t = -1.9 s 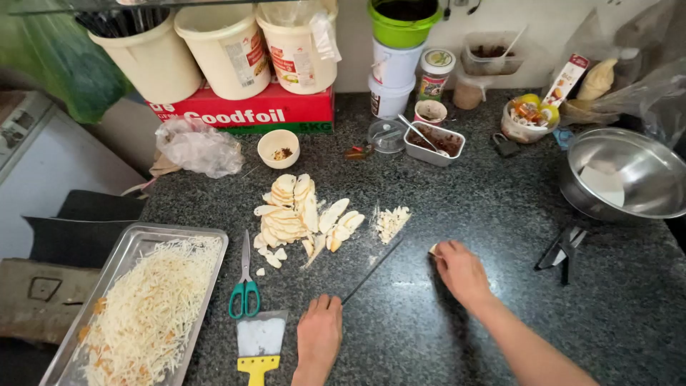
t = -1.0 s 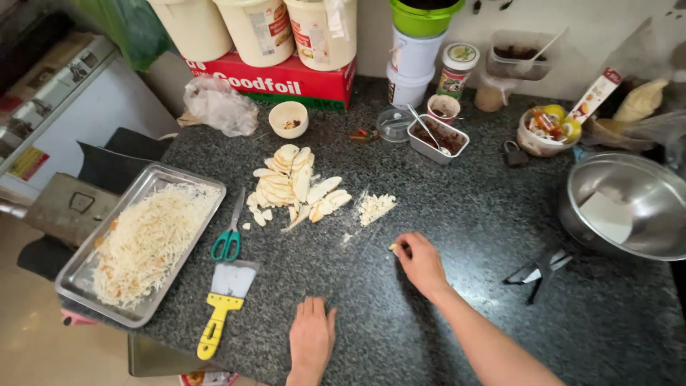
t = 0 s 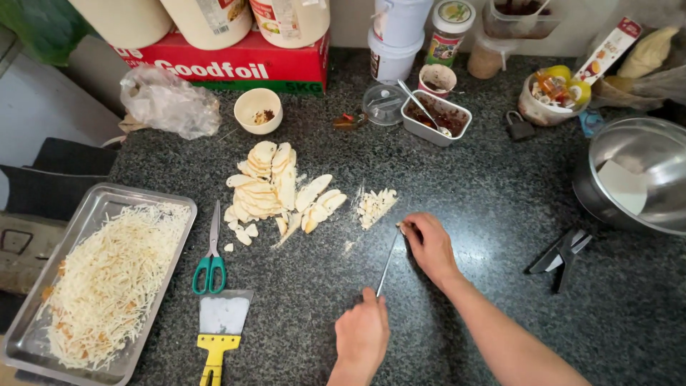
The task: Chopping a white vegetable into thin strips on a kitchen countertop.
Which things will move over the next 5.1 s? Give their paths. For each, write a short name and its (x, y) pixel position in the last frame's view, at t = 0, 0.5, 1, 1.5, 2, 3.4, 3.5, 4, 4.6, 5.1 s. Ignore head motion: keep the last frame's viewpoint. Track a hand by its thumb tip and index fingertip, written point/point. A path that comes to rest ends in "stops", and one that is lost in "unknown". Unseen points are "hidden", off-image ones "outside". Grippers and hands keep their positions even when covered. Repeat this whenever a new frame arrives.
long knife with dark handle: (383, 279) (384, 281) (382, 284) (379, 294) (377, 282) (374, 299) (379, 288) (386, 280) (385, 280) (375, 288)
left hand: (381, 302)/(370, 305) (380, 314)/(371, 319) (379, 314)/(369, 317) (374, 328)/(364, 329) (374, 311)/(365, 312) (368, 330)/(357, 328) (374, 319)/(366, 322) (384, 311)/(373, 312) (381, 310)/(369, 301) (371, 317)/(363, 321)

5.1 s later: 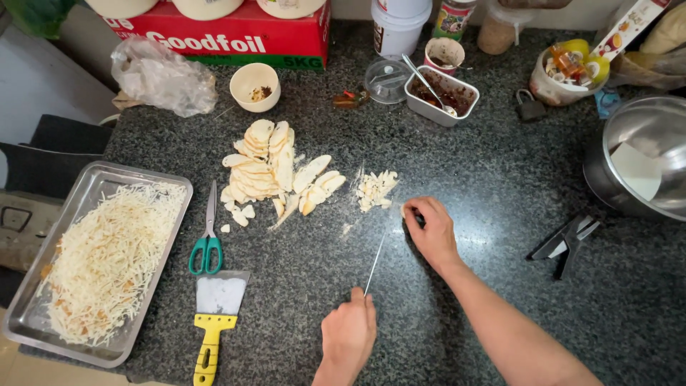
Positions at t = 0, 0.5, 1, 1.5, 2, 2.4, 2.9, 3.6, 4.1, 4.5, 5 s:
long knife with dark handle: (372, 272) (381, 275) (382, 273) (378, 281) (374, 274) (383, 274) (379, 280) (378, 273) (385, 264) (382, 269) (371, 287)
left hand: (367, 301)/(359, 305) (377, 303)/(367, 307) (379, 303)/(369, 303) (373, 314)/(363, 313) (371, 301)/(362, 306) (379, 303)/(369, 304) (374, 311)/(364, 308) (374, 303)/(364, 305) (381, 294)/(371, 291) (378, 302)/(370, 301) (366, 319)/(357, 319)

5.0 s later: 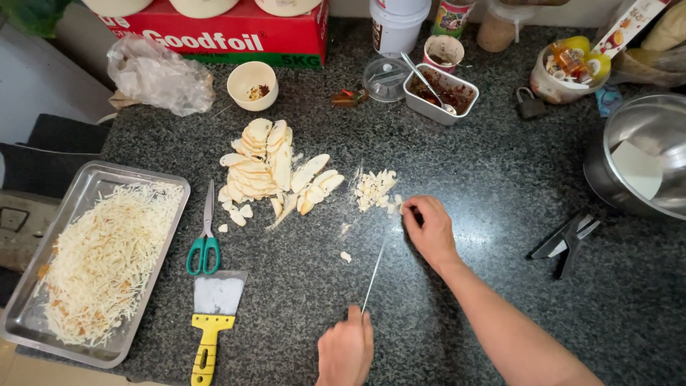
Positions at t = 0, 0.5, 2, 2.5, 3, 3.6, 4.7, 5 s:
long knife with dark handle: (370, 287) (382, 274) (380, 277) (383, 266) (383, 269) (380, 275) (380, 279) (371, 286)
left hand: (365, 320)/(356, 320) (377, 302)/(369, 304) (376, 304)/(366, 305) (379, 295)/(369, 297) (379, 297)/(369, 298) (375, 303)/(367, 306) (375, 312)/(368, 313) (365, 318)/(357, 318)

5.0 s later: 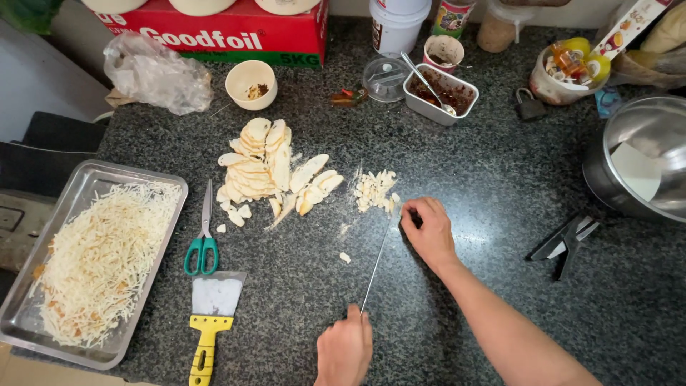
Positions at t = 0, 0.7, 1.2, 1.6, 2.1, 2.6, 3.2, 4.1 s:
long knife with dark handle: (370, 287) (381, 281) (374, 296) (375, 276) (377, 288) (363, 275) (372, 274) (323, 315)
left hand: (364, 319)/(356, 319) (375, 312)/(367, 315) (367, 331)/(357, 332) (371, 306)/(360, 305) (373, 320)/(361, 311) (358, 307)/(350, 309) (377, 307)/(368, 312) (302, 333)/(304, 325)
right hand: (406, 216)/(407, 211) (405, 215)/(406, 210) (406, 214)/(407, 211) (407, 212)/(408, 209) (404, 211)/(403, 207) (424, 208)/(419, 193) (407, 249)/(403, 210) (448, 240)/(446, 222)

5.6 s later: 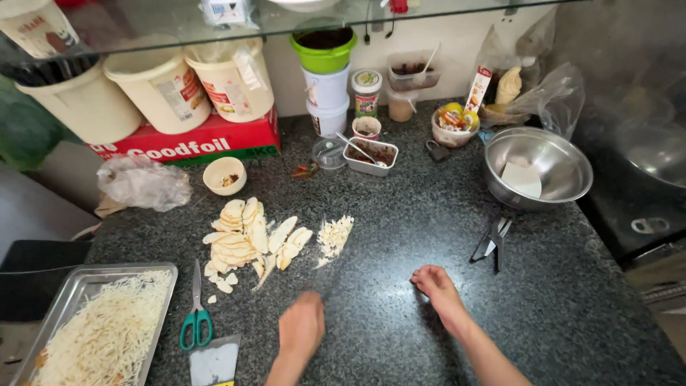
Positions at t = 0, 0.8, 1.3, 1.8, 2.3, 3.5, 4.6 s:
long knife with dark handle: (330, 282) (365, 314) (354, 324) (354, 324) (354, 324) (349, 325) (350, 294)
long white vegetable slice with tan edge: (296, 246) (296, 246) (296, 246) (296, 246) (296, 246) (405, 254) (372, 247)
left hand: (320, 309)/(321, 304) (371, 326)/(366, 320) unknown
right hand: (423, 273)/(420, 270) (432, 256)/(427, 250) (419, 247)/(413, 247) (401, 233)/(397, 233) (320, 244)/(318, 234) (402, 250)/(402, 246) (375, 250)/(374, 244)

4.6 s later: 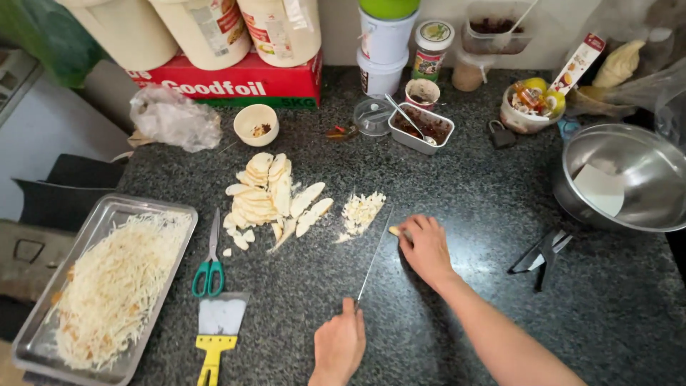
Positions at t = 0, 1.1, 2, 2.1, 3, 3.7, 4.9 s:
long knife with dark handle: (366, 280) (364, 292) (369, 288) (371, 288) (374, 274) (369, 288) (360, 310)
left hand: (359, 316)/(348, 309) (358, 326)/(348, 324) (365, 320)/(356, 322) (367, 321)/(356, 321) (369, 304)/(359, 306) (364, 321)/(354, 320) (353, 344)/(341, 338)

